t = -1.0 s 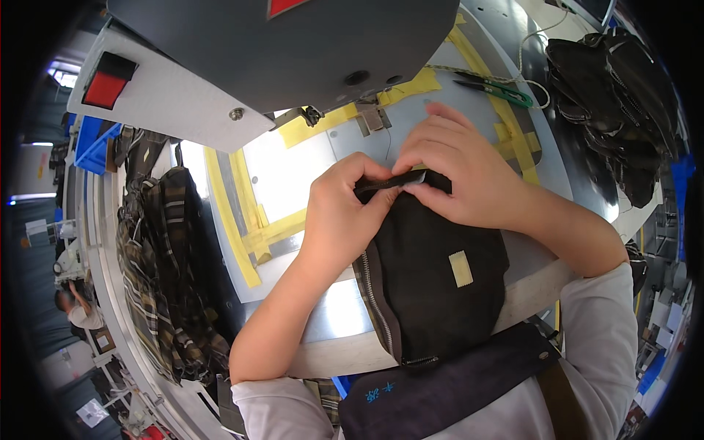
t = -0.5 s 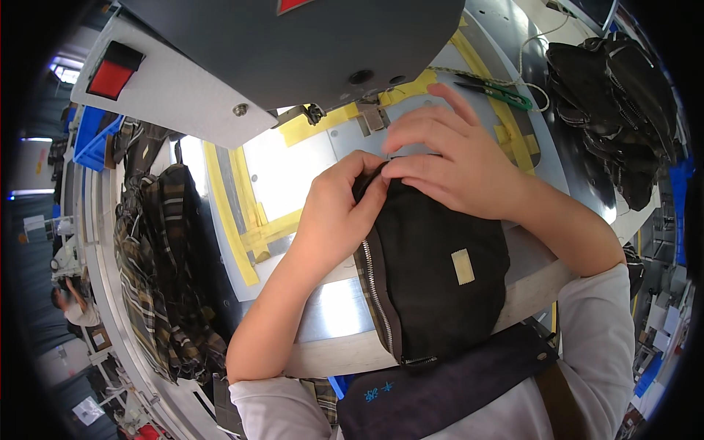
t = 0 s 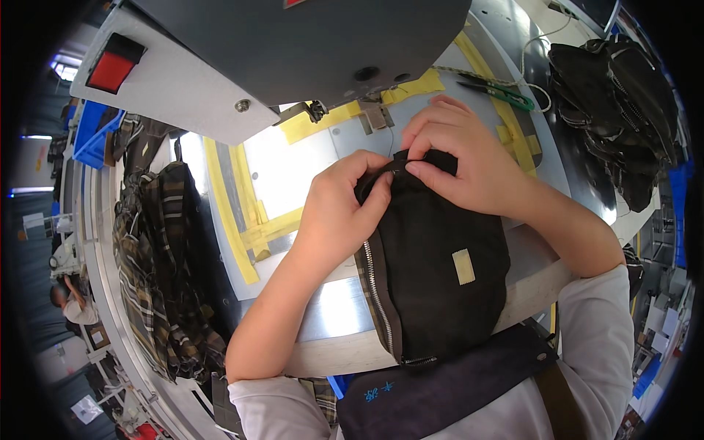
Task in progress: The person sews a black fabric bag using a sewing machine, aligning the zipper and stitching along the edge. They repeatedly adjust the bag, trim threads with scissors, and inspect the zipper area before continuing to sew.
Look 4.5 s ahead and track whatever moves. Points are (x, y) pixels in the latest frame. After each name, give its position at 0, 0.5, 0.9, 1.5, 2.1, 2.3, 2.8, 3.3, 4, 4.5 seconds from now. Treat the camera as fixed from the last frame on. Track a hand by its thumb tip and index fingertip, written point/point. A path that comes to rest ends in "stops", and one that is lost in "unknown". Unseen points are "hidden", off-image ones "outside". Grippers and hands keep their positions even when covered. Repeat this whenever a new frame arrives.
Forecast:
left hand: (385, 180)/(382, 171) (390, 188)/(386, 176) (394, 191)/(387, 178) (391, 185)/(385, 179) (393, 184)/(385, 179) (392, 185)/(384, 178) (392, 185)/(384, 182) (392, 188)/(386, 180) (393, 192)/(389, 179) (399, 190)/(389, 179)
right hand: (416, 171)/(427, 161) (411, 169)/(423, 157) (410, 174)/(421, 163) (425, 184)/(425, 177) (418, 189)/(422, 182) (417, 187)/(422, 179) (416, 189)/(417, 181) (412, 185)/(418, 176) (420, 179)/(423, 171) (414, 179)/(420, 162)

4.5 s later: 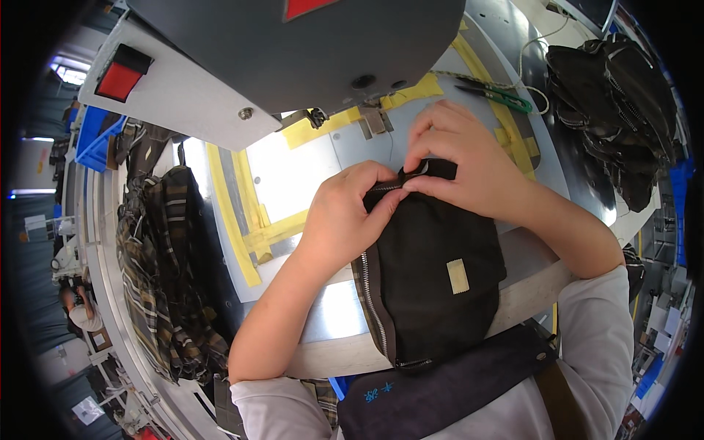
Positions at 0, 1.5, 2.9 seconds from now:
left hand: (399, 194)/(389, 183) (408, 205)/(392, 202) (398, 194)/(386, 195)
right hand: (413, 183)/(419, 166) (413, 196)/(419, 182) (415, 194)/(413, 176)

